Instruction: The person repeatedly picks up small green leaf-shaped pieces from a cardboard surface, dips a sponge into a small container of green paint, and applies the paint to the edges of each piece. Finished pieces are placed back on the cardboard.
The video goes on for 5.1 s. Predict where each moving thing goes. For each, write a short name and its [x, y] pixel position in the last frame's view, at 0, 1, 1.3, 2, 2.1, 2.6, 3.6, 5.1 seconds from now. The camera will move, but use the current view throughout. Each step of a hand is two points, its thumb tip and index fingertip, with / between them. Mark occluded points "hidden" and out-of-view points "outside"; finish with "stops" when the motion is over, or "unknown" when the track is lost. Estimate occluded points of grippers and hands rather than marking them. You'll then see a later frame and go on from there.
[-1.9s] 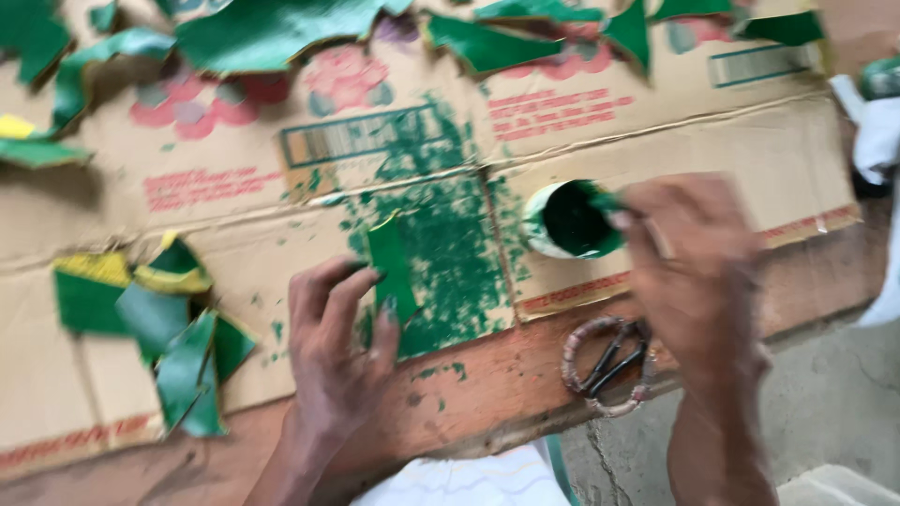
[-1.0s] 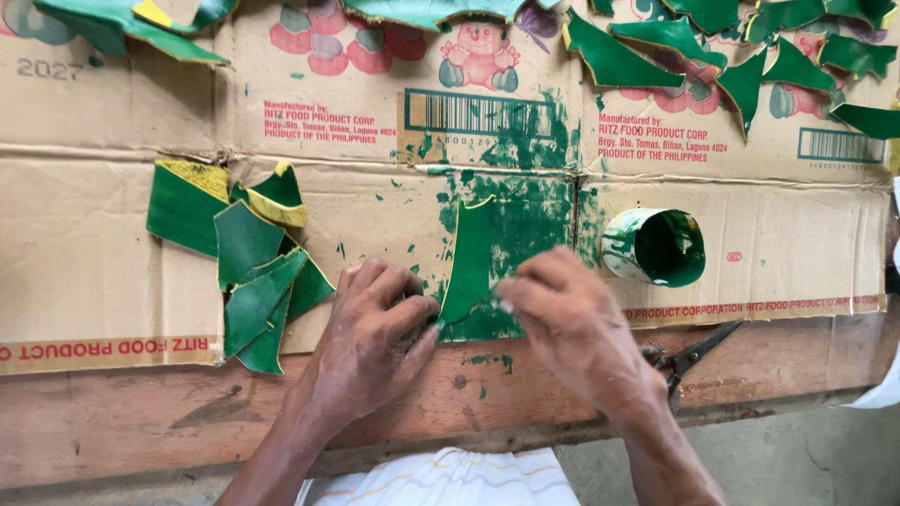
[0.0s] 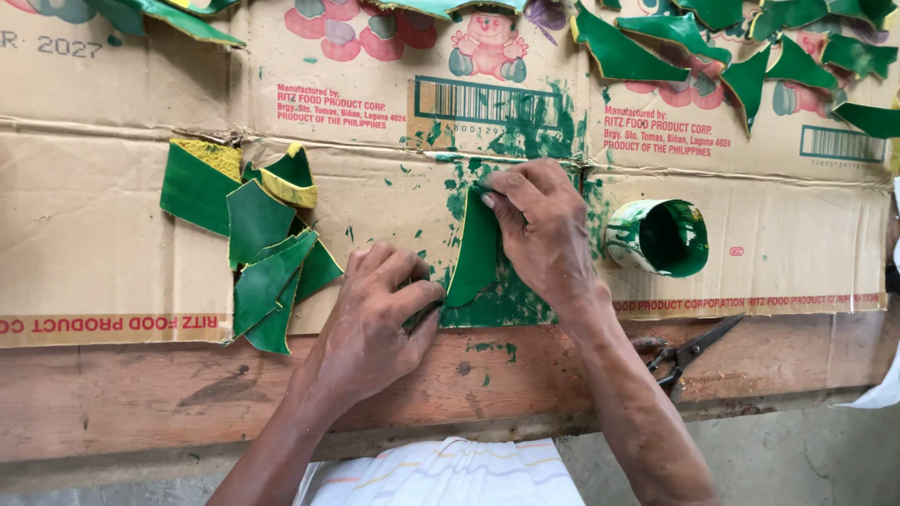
small paint-soaked sponge: [482, 188] [463, 283] [460, 379] [541, 333] [556, 331] [630, 358] outside [564, 371]
green piece with a wide concave end: [477, 246] [480, 242] [480, 242] [509, 226] [518, 224] [616, 155] [868, 116] [889, 145]
narrow pointed green piece: [270, 281] [270, 281] [270, 281] [270, 281] [270, 281] [270, 281] hidden [309, 246]
left hand: [433, 317]/[439, 299] [418, 305]/[433, 281] [411, 296]/[429, 266] [506, 274]/[492, 186] [492, 269]/[500, 179] [569, 177]/[624, 99] [821, 123]/[890, 83] [290, 292]/[285, 249]
right hand: [491, 200]/[491, 187] [469, 287]/[467, 280] [471, 388]/[466, 377] [544, 346]/[554, 326] [557, 343]/[570, 325] [632, 362]/[656, 351] outside [575, 371]/[596, 350]

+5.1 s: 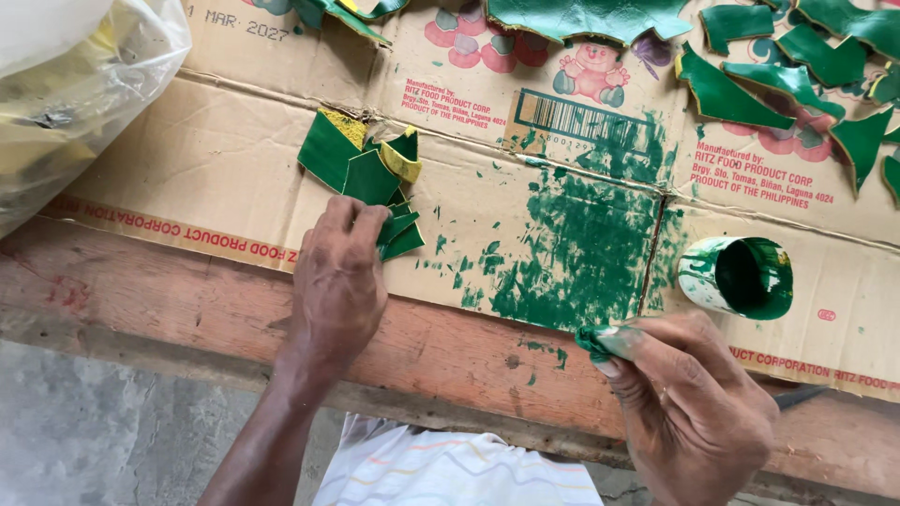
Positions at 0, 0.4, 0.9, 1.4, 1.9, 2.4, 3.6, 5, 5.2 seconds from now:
small paint-soaked sponge: [592, 342] [585, 342] [587, 337] [796, 292] [757, 282] [772, 285] [766, 283] [593, 212] [566, 263]
narrow pointed green piece: [398, 225] [393, 225] [423, 231] [493, 273] [563, 255] [588, 243] [612, 254] [575, 240] [565, 221]
left hand: [375, 247]/[381, 210] [378, 236]/[386, 201] [406, 236]/[422, 214] [506, 237]/[517, 202] [531, 287]/[549, 233] [539, 316]/[569, 254] [544, 310]/[566, 264] [526, 304]/[547, 270] [527, 302]/[539, 272]
right hand: [603, 346]/[625, 325] [591, 349]/[612, 327] [593, 343]/[616, 327] [815, 313]/[822, 293] [762, 289]/[760, 281] [777, 292]/[779, 279] [770, 286]/[773, 279] [597, 223]/[595, 209] [576, 269]/[574, 259]

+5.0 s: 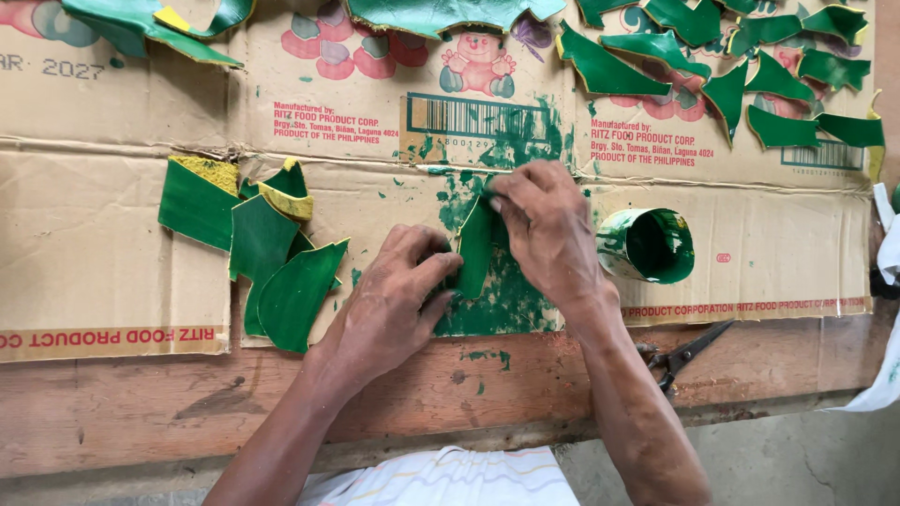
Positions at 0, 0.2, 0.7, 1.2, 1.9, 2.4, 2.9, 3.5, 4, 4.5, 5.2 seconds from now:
small paint-soaked sponge: [491, 191] [475, 248] [489, 203] [459, 307] [484, 198] [516, 220] [513, 187] [471, 287] [502, 358] [634, 361] outside
narrow pointed green piece: [477, 246] [460, 228] [470, 251] [470, 251] [470, 251] [473, 322] [489, 254] [491, 245] [498, 241] [525, 216] [896, 196]
left hand: [444, 301]/[457, 262] [444, 298]/[449, 265] [434, 286]/[437, 257] [422, 277]/[430, 249] [424, 278]/[431, 250] [456, 391]/[466, 294] [470, 322]/[455, 246] [445, 306]/[443, 246] [496, 282]/[478, 203] [534, 260]/[531, 184] [860, 206]/outside
right hand: [496, 201]/[492, 187] [485, 252]/[481, 243] [496, 216]/[494, 200] [466, 310]/[459, 308] [493, 204]/[490, 195] [511, 231]/[514, 219] [516, 196]/[519, 180] [480, 298]/[475, 288] [513, 371]/[515, 355] [641, 372]/[660, 360] outside

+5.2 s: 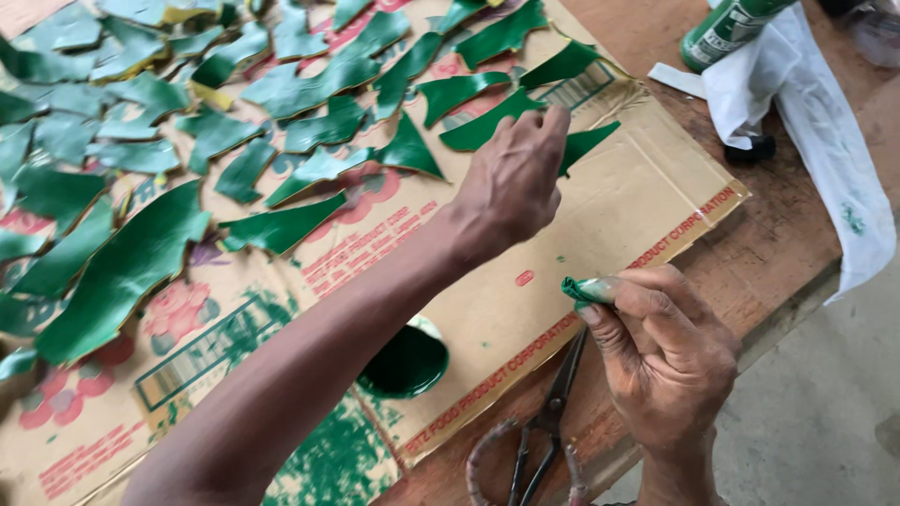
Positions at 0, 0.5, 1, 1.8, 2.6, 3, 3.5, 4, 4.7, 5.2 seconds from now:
small paint-soaked sponge: [578, 290] [597, 292] [561, 335] outside [232, 482] [168, 438] outside [176, 455] [228, 477] [218, 502]
narrow pointed green piece: [584, 143] [614, 113] [597, 100] stops
rounded green leaf-shaped piece: hidden hidden hidden outside [194, 492] [189, 498] [171, 500] outside outside outside
left hand: [545, 184]/[551, 136] [578, 123]/[596, 92] [485, 262]/[521, 232] outside outside outside outside outside outside outside
right hand: [582, 300]/[595, 282] [602, 299]/[618, 278] [564, 340]/[588, 326] outside [247, 486]/[221, 480] [184, 441]/[162, 430] [229, 503]/outside [193, 460]/[171, 455] [239, 482]/[215, 487] [239, 499]/[215, 505]

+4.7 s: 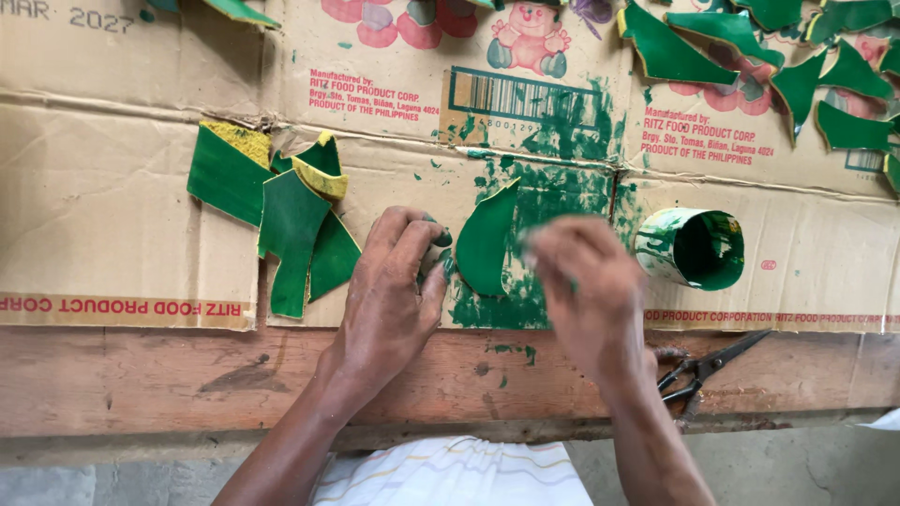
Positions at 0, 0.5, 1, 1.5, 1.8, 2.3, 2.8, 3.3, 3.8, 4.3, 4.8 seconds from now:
small paint-soaked sponge: [527, 245] [478, 256] [507, 188] [514, 231] [481, 208] [486, 377] [614, 386] outside outside outside [863, 377]
rounded green leaf-shaped piece: [485, 242] [485, 242] [485, 242] [485, 242] [485, 242] [485, 242] [597, 245] outside outside outside outside
left hand: [438, 271]/[439, 236] [444, 271]/[438, 231] [445, 274]/[440, 234] [436, 271]/[438, 236] [429, 269]/[436, 239] [450, 264]/[441, 210] [569, 273]/[590, 183] outside outside outside [854, 281]/outside
right hand: [524, 255]/[517, 245] [494, 266]/[482, 257] [518, 204]/[512, 191] [520, 244]/[519, 234] [492, 222]/[485, 206] [510, 391]/[498, 375] [622, 398]/[640, 386] outside outside outside [865, 386]/outside

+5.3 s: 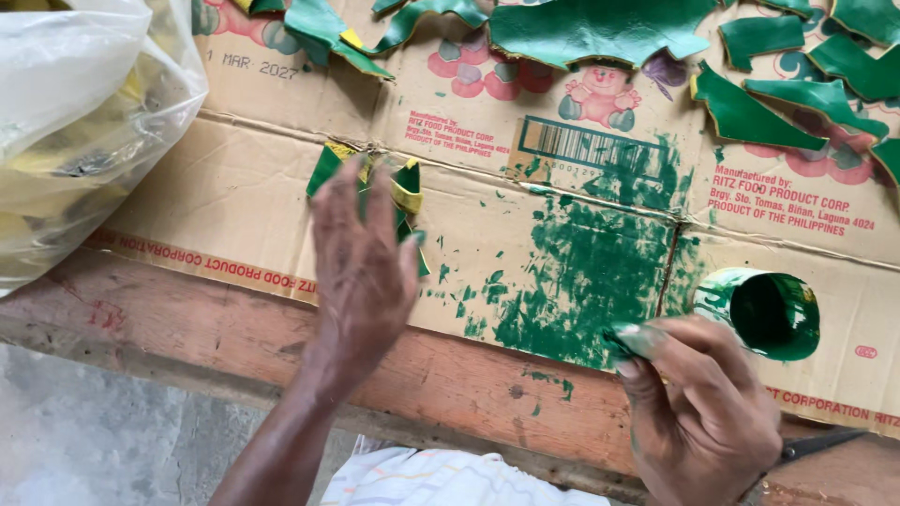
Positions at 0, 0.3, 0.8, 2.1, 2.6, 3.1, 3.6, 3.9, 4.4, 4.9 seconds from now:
small paint-soaked sponge: [619, 342] [569, 313] [778, 304] [812, 312] [590, 229] [546, 294] [573, 239] [550, 214] [531, 325] [550, 217]
green piece with broad head and stem: [374, 224] [373, 216] [556, 260] [568, 261] [560, 255] [555, 250] [550, 251] [539, 254] [536, 245] [536, 245]
left hand: [411, 234]/[392, 175] [381, 222]/[363, 166] [550, 249]/[568, 199] [525, 303]/[555, 244] [529, 280]/[539, 256] [522, 275]/[529, 261] [522, 278]/[528, 261] [519, 280]/[519, 264] [502, 268]/[513, 222] [508, 280]/[513, 220]
right hand: [622, 342]/[642, 325] [577, 321]/[590, 301] [786, 315]/[799, 300] [818, 321]/[832, 308] [594, 241]/[597, 220] [552, 302]/[548, 294] [578, 251]/[577, 238] [560, 226]/[557, 209] [547, 327]/[538, 317] [560, 227]/[557, 213]

